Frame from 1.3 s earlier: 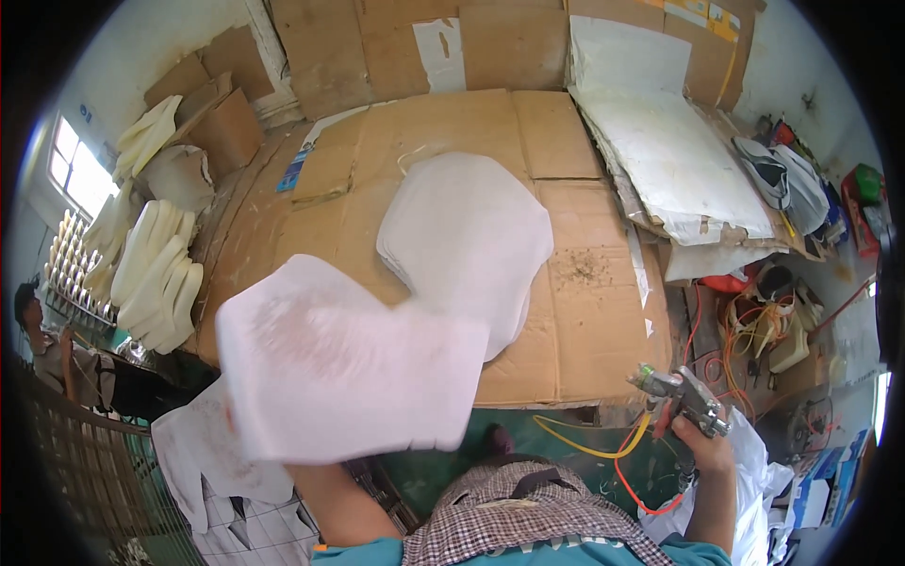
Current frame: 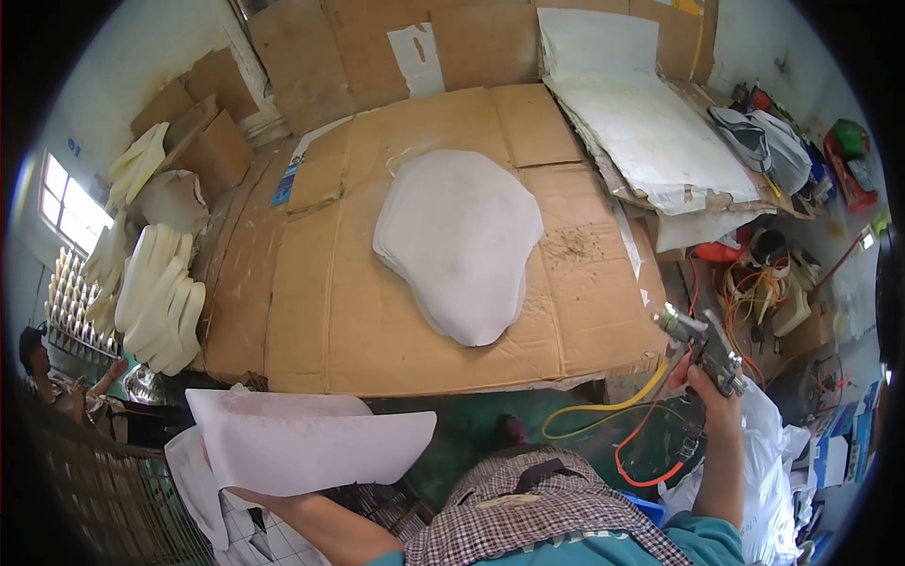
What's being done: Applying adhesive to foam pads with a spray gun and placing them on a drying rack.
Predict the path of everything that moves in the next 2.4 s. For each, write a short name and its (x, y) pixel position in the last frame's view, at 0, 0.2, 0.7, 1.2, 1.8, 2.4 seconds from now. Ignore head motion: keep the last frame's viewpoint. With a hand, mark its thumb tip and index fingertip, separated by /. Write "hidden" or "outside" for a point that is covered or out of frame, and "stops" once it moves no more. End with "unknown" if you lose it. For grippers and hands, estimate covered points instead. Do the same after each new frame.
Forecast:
thin white foam pad: (300, 444) (296, 438) (307, 429) (299, 431) (295, 413) (290, 469)
metal spray gun with hoses: (707, 348) (690, 373) (705, 358) (680, 382) (650, 272) (431, 420)
left hand: (232, 436)/(227, 411) (252, 421)/(230, 406) (249, 428)/(230, 408) (242, 431)/(235, 401) (215, 423)/(229, 376) (200, 528)/(193, 506)
right hand: (690, 375)/(690, 350) (679, 401)/(680, 357) (698, 387)/(703, 345) (687, 408)/(690, 359) (661, 333)/(659, 296) (385, 372)/(374, 384)

